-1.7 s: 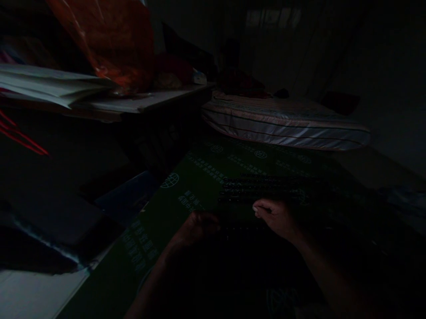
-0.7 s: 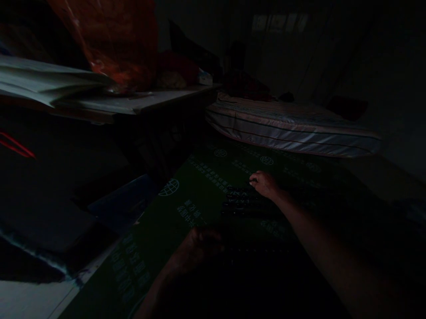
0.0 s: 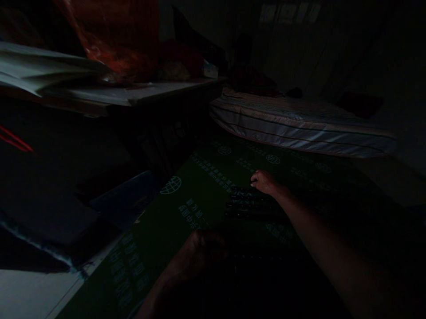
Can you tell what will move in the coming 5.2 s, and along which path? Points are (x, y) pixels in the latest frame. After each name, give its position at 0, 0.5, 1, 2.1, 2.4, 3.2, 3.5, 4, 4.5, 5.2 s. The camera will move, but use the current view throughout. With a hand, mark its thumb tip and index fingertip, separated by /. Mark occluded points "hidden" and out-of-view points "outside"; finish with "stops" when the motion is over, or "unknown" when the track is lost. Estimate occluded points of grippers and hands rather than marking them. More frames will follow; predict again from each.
left hand: (228, 255)/(227, 253) (228, 255)/(228, 254) (232, 257)/(230, 254) (233, 258)/(231, 255) (233, 258)/(232, 255) (244, 262)/(240, 244) (242, 260)/(238, 244) (242, 260)/(237, 247) (243, 261)/(239, 248) (248, 265)/(240, 250)
right hand: (252, 185)/(251, 184) (252, 185)/(252, 186) (258, 227)/(253, 225) (253, 276)/(246, 273) (253, 274)/(246, 272) (247, 270)/(247, 273) (247, 271)/(245, 272) (247, 271)/(245, 273) (248, 272)/(245, 268) (267, 257)/(259, 255)

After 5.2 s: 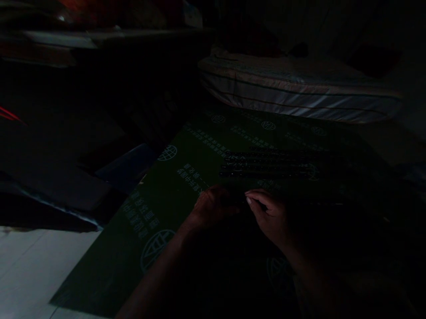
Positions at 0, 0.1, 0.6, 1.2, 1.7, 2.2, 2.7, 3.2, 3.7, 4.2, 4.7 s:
left hand: (236, 210)/(231, 201) (236, 210)/(231, 201) (238, 211)/(231, 201) (228, 195)/(228, 197) (225, 193)/(226, 197) (223, 194)/(226, 197) (223, 193)/(225, 197) (223, 194)/(225, 198) (223, 195)/(225, 198) (223, 210)/(226, 198) (223, 215)/(227, 199)
right hand: (251, 200)/(244, 199) (251, 201)/(244, 200) (251, 201)/(245, 200) (257, 195)/(252, 194) stops

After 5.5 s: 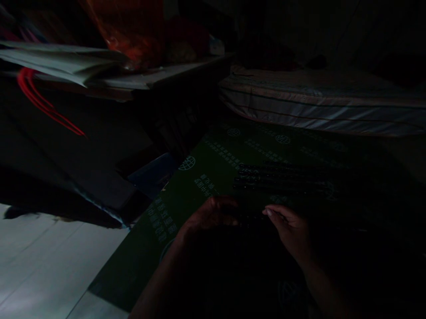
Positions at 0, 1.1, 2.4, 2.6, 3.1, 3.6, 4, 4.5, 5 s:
black keycap: (264, 212) (272, 185) (263, 164) (263, 164) (262, 163) hidden hidden hidden hidden
left hand: (237, 226)/(239, 210) (238, 214)/(239, 214) (238, 210)/(239, 216) (238, 210)/(239, 215) (238, 210)/(237, 216) (239, 212)/(241, 212) (240, 214)/(242, 213) stops
right hand: (268, 212)/(264, 210) (274, 185)/(269, 187) (263, 164)/(261, 162) (262, 164)/(261, 163) (262, 164)/(262, 166) (266, 169)/(263, 169) (274, 215)/(267, 213) (261, 227)/(256, 226) (260, 229)/(256, 226)

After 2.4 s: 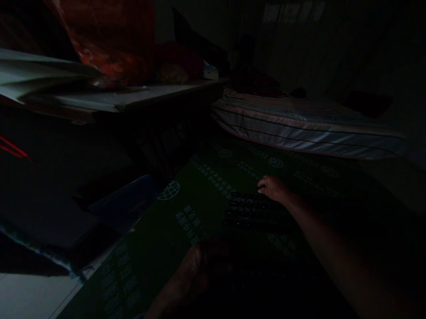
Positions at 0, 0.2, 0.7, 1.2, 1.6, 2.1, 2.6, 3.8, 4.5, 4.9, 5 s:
left hand: (234, 266)/(234, 274) (234, 266)/(235, 271) (234, 267)/(233, 274) (236, 268)/(237, 265) (236, 270)/(239, 266) (237, 273)/(241, 267) (239, 274)/(242, 268) stops
right hand: (260, 191)/(257, 189) (259, 191)/(257, 189) (259, 191)/(259, 193) (265, 200)/(261, 199) (279, 269)/(271, 266) (264, 290)/(257, 286) (264, 292)/(257, 286) (265, 294)/(257, 288) outside/(255, 295) stops

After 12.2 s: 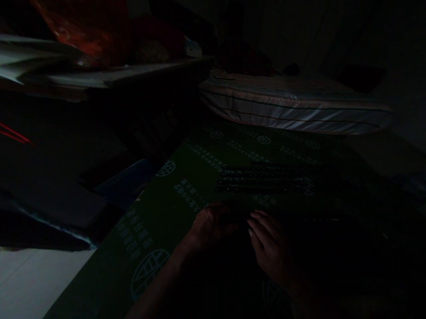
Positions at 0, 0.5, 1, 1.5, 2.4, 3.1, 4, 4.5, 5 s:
black keycap: hidden hidden (248, 222) (255, 173) (253, 165) (253, 165) hidden hidden hidden
right hand: (253, 232)/(246, 222) (254, 232)/(247, 222) (254, 230)/(246, 221) (256, 174)/(253, 173) (253, 165)/(251, 164) (253, 166)/(252, 166) (254, 231)/(249, 230) stops

